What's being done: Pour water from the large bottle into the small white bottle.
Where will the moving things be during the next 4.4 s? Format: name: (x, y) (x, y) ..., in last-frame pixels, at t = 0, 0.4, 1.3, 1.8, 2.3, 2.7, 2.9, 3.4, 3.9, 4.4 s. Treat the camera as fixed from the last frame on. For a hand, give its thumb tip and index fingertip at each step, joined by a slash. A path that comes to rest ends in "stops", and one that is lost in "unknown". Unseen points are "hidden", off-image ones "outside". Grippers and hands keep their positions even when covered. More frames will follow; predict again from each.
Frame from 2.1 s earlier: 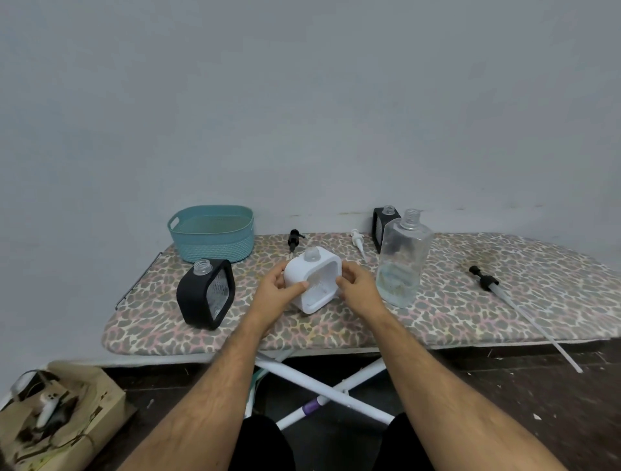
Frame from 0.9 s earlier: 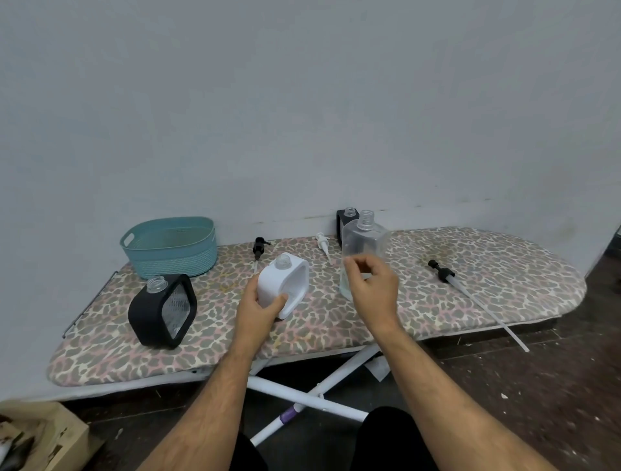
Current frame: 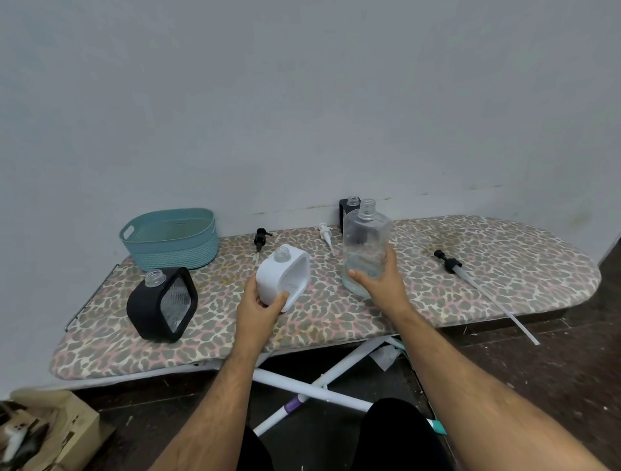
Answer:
large clear bottle: (366, 250) (350, 255) (337, 274) (340, 271) (342, 267) (342, 264) (342, 264) (341, 261) stops
right hand: (348, 271)/(381, 241) (340, 277)/(358, 252) (339, 293)/(336, 238) (341, 285)/(338, 234) (342, 280)/(337, 231) (340, 275)/(335, 228) (338, 275)/(334, 228) (338, 271)/(330, 235) stops

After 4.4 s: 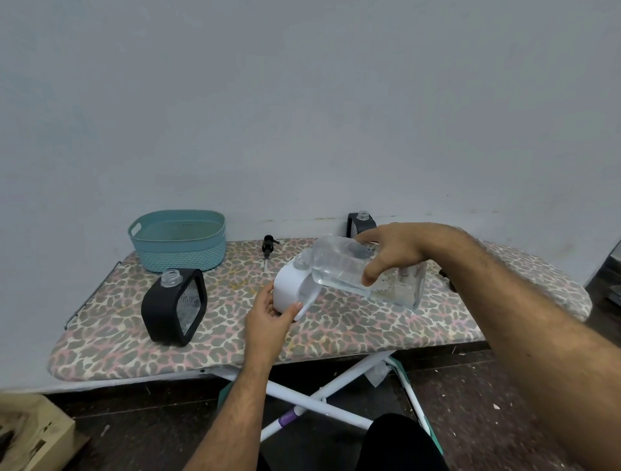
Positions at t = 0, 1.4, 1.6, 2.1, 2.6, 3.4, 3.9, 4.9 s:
large clear bottle: (365, 270) (364, 267) (364, 267) (364, 266) (363, 266) (364, 273) (383, 257) (416, 269)
right hand: (361, 282)/(352, 244) (359, 277)/(352, 237) (360, 279)/(353, 238) (359, 278)/(353, 240) (360, 277)/(356, 248) (366, 286)/(354, 254) (378, 279)/(393, 251) (397, 281)/(441, 268)

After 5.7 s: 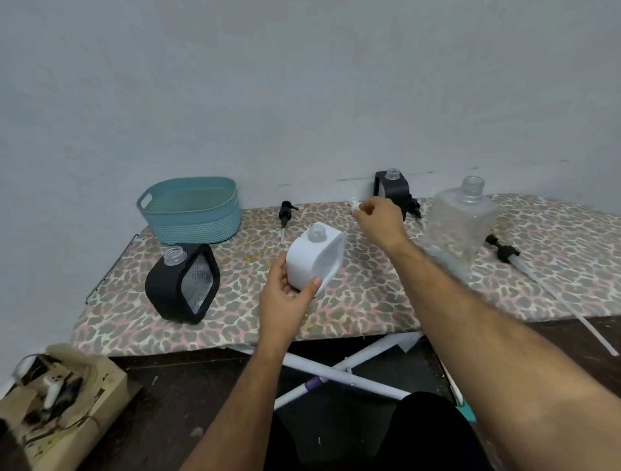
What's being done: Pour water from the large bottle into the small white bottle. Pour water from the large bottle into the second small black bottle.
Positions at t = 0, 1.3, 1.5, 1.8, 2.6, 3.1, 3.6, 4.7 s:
small white square bottle: (315, 257) (311, 257) (296, 262) (256, 265) (243, 274) stops
small black square bottle: (392, 192) (392, 192) (392, 192) (392, 192) (392, 192) (391, 195) (391, 194) (349, 249)
left hand: (319, 278)/(297, 253) (311, 275)/(293, 251) (301, 277)/(281, 258) (266, 283)/(243, 270) (289, 288)/(274, 266) (348, 191)/(337, 188) (375, 163)/(379, 175) (332, 234)/(324, 224)
right hand: (356, 208)/(360, 212) (318, 213)/(325, 229) (313, 213)/(303, 239) (267, 220)/(258, 243) (297, 225)/(300, 225) (369, 210)/(405, 200) (380, 211)/(411, 198) (364, 260)/(368, 233)

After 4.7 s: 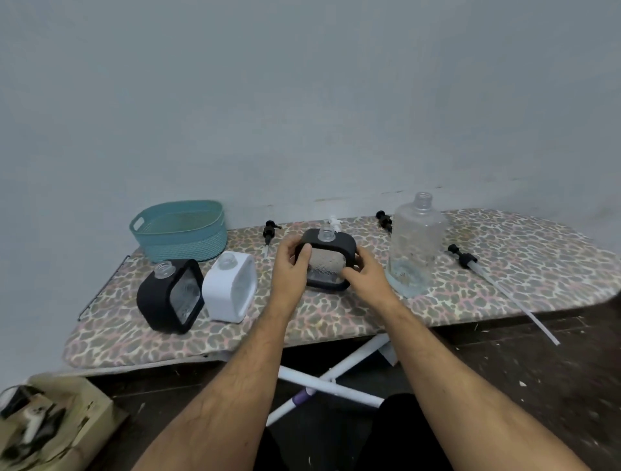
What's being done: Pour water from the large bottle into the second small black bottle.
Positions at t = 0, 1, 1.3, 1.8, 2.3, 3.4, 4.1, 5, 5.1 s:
large clear bottle: (415, 247) (415, 247) (415, 247) (398, 237) (389, 257) (388, 246) (388, 240) (387, 236) (387, 235)
small black square bottle: (325, 260) (324, 270) (325, 271) (321, 270) stops
left hand: (308, 246)/(302, 238) (310, 276)/(296, 259) (311, 278)/(296, 261) (315, 282)/(295, 267) stops
right hand: (338, 269)/(342, 245) (399, 264)/(410, 271) (395, 268)/(445, 242) (391, 257)/(412, 221) (396, 280)/(389, 228) (395, 260)/(376, 209) (393, 254)/(371, 204) (389, 248)/(367, 200) (389, 248)/(367, 202)

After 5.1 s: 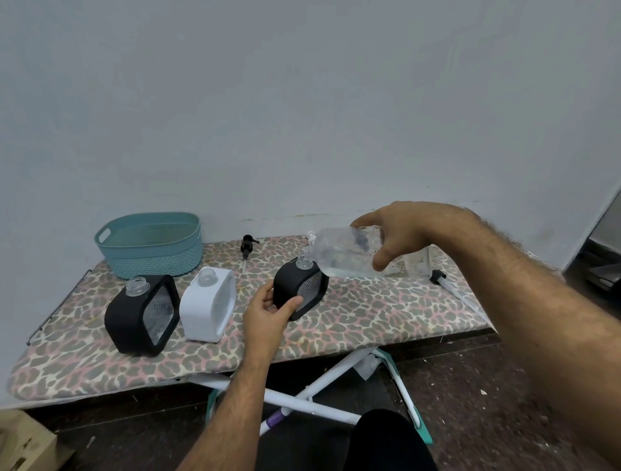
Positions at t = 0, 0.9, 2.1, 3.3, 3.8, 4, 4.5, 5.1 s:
large clear bottle: (369, 253) (367, 250) (366, 246) (392, 250) (366, 238) stops
right hand: (372, 265)/(350, 220) (370, 263)/(348, 220) (370, 260)/(343, 219) (379, 264)/(406, 245) (351, 254)/(377, 234) (350, 251)/(376, 233) (362, 247)/(393, 233) (312, 265)/(304, 263)

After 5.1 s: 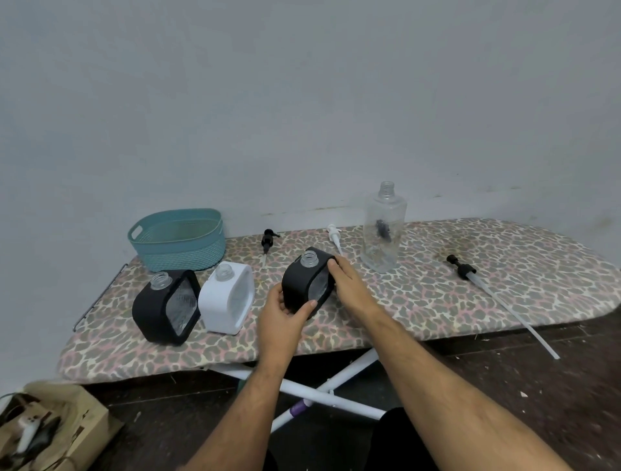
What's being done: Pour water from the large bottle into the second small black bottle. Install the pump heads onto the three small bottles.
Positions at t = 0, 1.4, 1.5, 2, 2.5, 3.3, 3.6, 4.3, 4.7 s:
small black square bottle: (309, 282) (293, 290) stops
small black pump head: (268, 241) (268, 241) (268, 241) (268, 241) (268, 242) (269, 214) (260, 188) (167, 200) (156, 223)
left hand: (314, 301)/(293, 283) (281, 285)/(270, 274) (278, 274)/(272, 264) (246, 202)/(241, 205) (275, 226)/(262, 225) (277, 211)/(268, 214) (267, 186)/(256, 178) (171, 218)/(150, 198) (172, 292)/(150, 277)
right hand: (328, 260)/(321, 258) (321, 255)/(320, 250) (320, 251)/(318, 247) (297, 220)/(297, 224) (300, 239)/(292, 237) (297, 224)/(293, 222) (276, 180)/(275, 186) (155, 198)/(161, 203) (145, 220)/(153, 220)

